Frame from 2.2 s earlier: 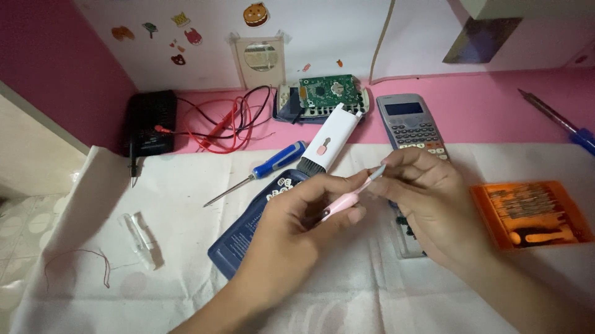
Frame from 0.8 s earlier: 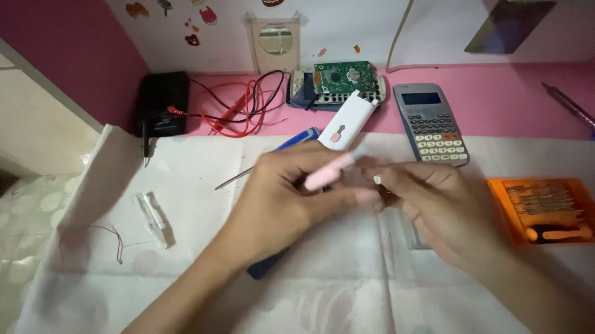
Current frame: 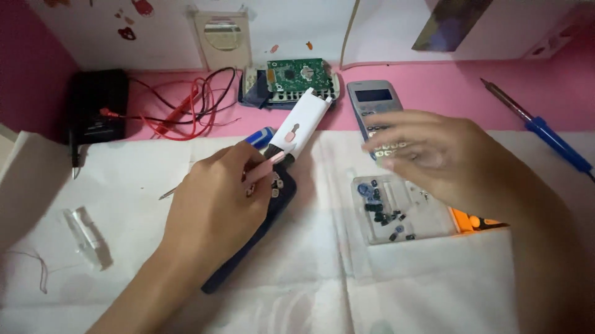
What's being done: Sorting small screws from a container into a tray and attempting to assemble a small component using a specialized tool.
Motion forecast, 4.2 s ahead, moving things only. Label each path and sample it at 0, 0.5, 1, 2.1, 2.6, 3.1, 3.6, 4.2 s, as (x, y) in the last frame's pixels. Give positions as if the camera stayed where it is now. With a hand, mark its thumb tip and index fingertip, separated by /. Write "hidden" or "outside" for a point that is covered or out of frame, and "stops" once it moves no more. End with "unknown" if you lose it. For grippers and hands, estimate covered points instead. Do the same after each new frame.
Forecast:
left hand: (258, 172)/(255, 179) (270, 170)/(265, 173) (272, 168)/(269, 170) (272, 168)/(270, 169) (272, 171)/(269, 172) (272, 172)/(269, 175) stops
right hand: (389, 164)/(365, 152) (388, 194)/(374, 199) (382, 199)/(371, 201) (388, 195)/(379, 212) (377, 221)/(377, 234) (381, 209)/(371, 218) (385, 207)/(365, 209) (385, 206)/(391, 224)

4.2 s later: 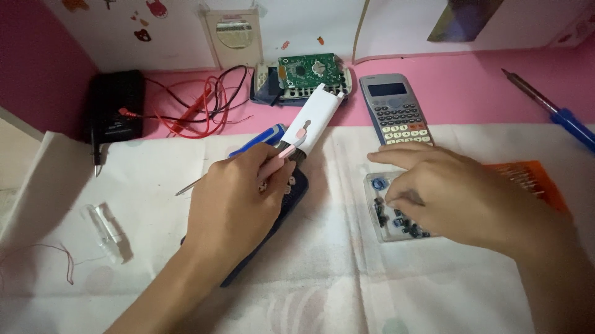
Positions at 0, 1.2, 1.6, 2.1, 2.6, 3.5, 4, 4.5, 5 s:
pink craft knife with grey tip: (279, 161) (308, 172) (318, 177) (321, 178) (318, 178) (322, 183) (323, 185) (324, 187) (316, 181)
small black calculator key: hidden (331, 166) (342, 166) (347, 169) (346, 166) hidden hidden hidden hidden
left hand: (282, 168)/(279, 172) (315, 182)/(325, 144) (326, 190)/(336, 149) (330, 193)/(341, 148) (329, 191)/(341, 142) (334, 196)/(345, 145) (338, 198)/(347, 148) (337, 200)/(349, 149) (331, 193)/(341, 146)
right hand: (395, 201)/(401, 219) (345, 171)/(332, 159) (351, 172)/(343, 158) (355, 176)/(355, 158) (354, 174)/(353, 153) (355, 174)/(351, 168) (353, 176)/(349, 172) (358, 173)/(356, 171) (349, 173)/(335, 166)

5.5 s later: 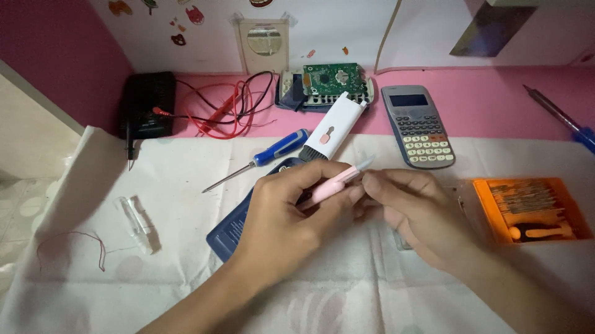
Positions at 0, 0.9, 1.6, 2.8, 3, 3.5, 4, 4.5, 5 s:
pink craft knife with grey tip: (335, 185) (339, 175) (354, 188) (354, 192) (355, 195) (355, 192) (353, 190) (353, 191) (349, 195)
small black calculator key: (362, 174) (369, 167) (379, 169) hidden hidden hidden hidden hidden hidden
left hand: (357, 191)/(362, 187) (352, 183)/(360, 131) (360, 197)/(379, 152) (362, 202)/(383, 156) (360, 203)/(387, 161) (362, 202)/(386, 156) (364, 200)/(382, 152) (362, 199)/(383, 154) (355, 204)/(383, 158)
right hand: (369, 180)/(350, 184) (373, 179)/(360, 162) (377, 184)/(374, 149) (374, 191)/(365, 154) (373, 193)/(364, 154) (376, 191)/(367, 148) (374, 189)/(370, 181) (372, 183)/(370, 183) (368, 186)/(364, 185)

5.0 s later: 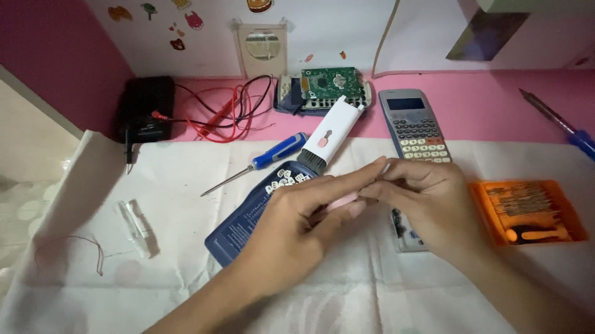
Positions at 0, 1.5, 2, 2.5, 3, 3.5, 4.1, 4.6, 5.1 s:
small black calculator key: hidden (372, 189) (376, 190) (375, 191) (368, 179) (371, 176) (373, 186) (371, 175) (369, 182)
left hand: (354, 207)/(381, 162) (365, 213)/(384, 166) (368, 214)/(386, 166) (366, 219)/(386, 168) (360, 207)/(377, 157) (357, 203)/(371, 156) (367, 212)/(382, 162) (362, 205)/(372, 154) (365, 209)/(377, 161)
right hand: (366, 189)/(363, 188) (369, 191)/(371, 196) (372, 193)/(374, 199) (374, 193)/(374, 200) (381, 185)/(373, 176) (376, 189)/(374, 170) (381, 186)/(380, 177) (384, 182)/(375, 167) (377, 189)/(364, 183)

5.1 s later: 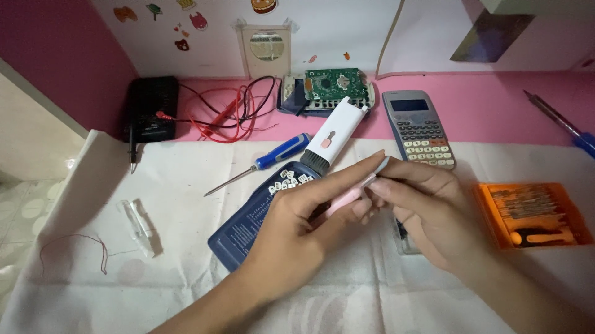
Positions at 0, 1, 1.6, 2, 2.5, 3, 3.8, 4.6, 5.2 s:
left hand: (369, 207)/(380, 159) (361, 199)/(374, 152) (362, 206)/(380, 157) (361, 208)/(378, 158) (359, 208)/(377, 160) (360, 207)/(378, 157) (360, 209)/(378, 160) (353, 205)/(371, 154) (355, 207)/(373, 157)
right hand: (380, 188)/(367, 181) (372, 188)/(361, 174) (372, 190)/(371, 170) (373, 192)/(377, 163) (371, 191)/(376, 166) (371, 191)/(377, 165) (375, 188)/(382, 163) (368, 190)/(367, 166) (366, 188)/(354, 182)

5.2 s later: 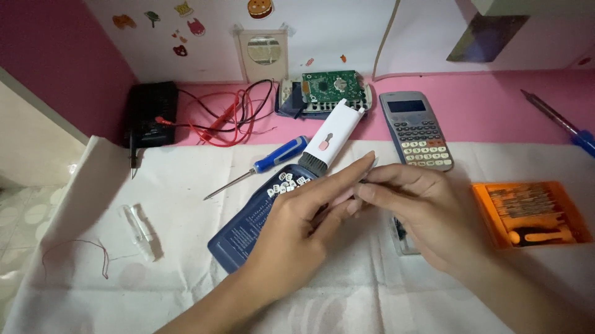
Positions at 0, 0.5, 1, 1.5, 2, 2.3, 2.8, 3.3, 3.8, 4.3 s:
small black calculator key: hidden (362, 177) hidden hidden hidden (367, 186) (371, 183) (368, 183) (376, 174) (370, 183)
left hand: (353, 207)/(369, 158) (360, 204)/(368, 155) (360, 209)/(373, 159) (361, 209)/(373, 159) stops
right hand: (363, 189)/(352, 182) (368, 186)/(360, 179) (365, 188)/(359, 187) (363, 189)/(362, 188) (372, 184)/(369, 182) (372, 188)/(370, 185) (376, 188)/(374, 180) (370, 190)/(366, 173) (374, 185)/(380, 163) (374, 185)/(375, 182)

